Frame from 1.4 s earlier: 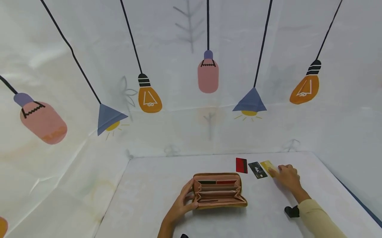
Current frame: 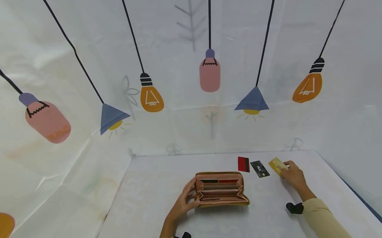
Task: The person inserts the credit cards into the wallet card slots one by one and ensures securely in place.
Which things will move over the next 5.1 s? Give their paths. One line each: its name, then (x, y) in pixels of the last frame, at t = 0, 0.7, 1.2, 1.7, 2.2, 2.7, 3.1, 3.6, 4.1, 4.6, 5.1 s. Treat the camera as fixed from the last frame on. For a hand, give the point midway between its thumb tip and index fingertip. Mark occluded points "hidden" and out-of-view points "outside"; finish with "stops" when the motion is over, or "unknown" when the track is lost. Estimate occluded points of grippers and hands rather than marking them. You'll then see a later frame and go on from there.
gold credit card: (278, 167) (284, 168) (280, 176) (276, 175) (264, 173) (246, 177) (230, 185) (225, 190) (226, 192) (227, 195) (228, 197)
right hand: (288, 168) (294, 170) (292, 175) (286, 171) (270, 167) (251, 172) (232, 181) (226, 191) (227, 193) (228, 199) (230, 202)

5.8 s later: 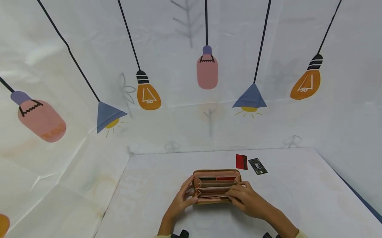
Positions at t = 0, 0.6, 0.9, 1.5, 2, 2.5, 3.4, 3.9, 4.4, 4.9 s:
right hand: (229, 201) (227, 204) (229, 194) (233, 184) (232, 184) (232, 184) (267, 169) (262, 170) (267, 172) (271, 169)

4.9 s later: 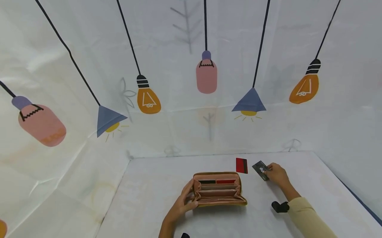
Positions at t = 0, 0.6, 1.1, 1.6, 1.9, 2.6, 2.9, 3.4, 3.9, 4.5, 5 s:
black VIP card: (262, 171) (259, 167) (249, 164) (235, 170) (232, 173) (219, 178) (213, 181) (206, 187) (204, 190) (203, 192) (203, 194)
right hand: (270, 173) (267, 168) (256, 165) (242, 170) (237, 173) (221, 176) (214, 179) (207, 183) (204, 188) (203, 191) (205, 194)

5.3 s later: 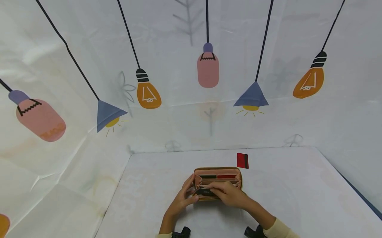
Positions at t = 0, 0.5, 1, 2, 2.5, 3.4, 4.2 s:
right hand: (208, 192) (210, 197) (210, 199) (208, 201) (207, 200) (203, 200) (205, 202)

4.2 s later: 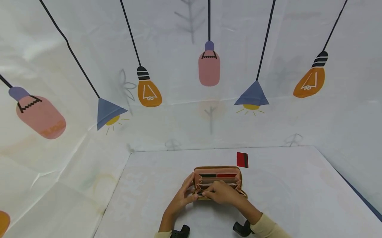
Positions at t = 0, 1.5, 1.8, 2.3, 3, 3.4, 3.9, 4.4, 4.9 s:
right hand: (205, 201) (205, 202) (214, 193) (239, 168) (252, 160) (251, 161) (247, 162) stops

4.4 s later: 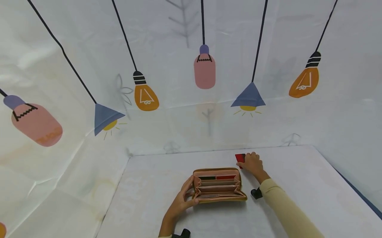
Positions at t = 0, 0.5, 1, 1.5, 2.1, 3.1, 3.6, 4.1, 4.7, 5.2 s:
red card with black stripe: (241, 160) (241, 161) (244, 158) (243, 159) (246, 162) (230, 175) (221, 184) (221, 188) (225, 190) (230, 191)
right hand: (245, 164) (247, 165) (249, 160) (248, 157) (251, 160) (233, 173) (223, 181) (223, 186) (229, 191) (236, 192)

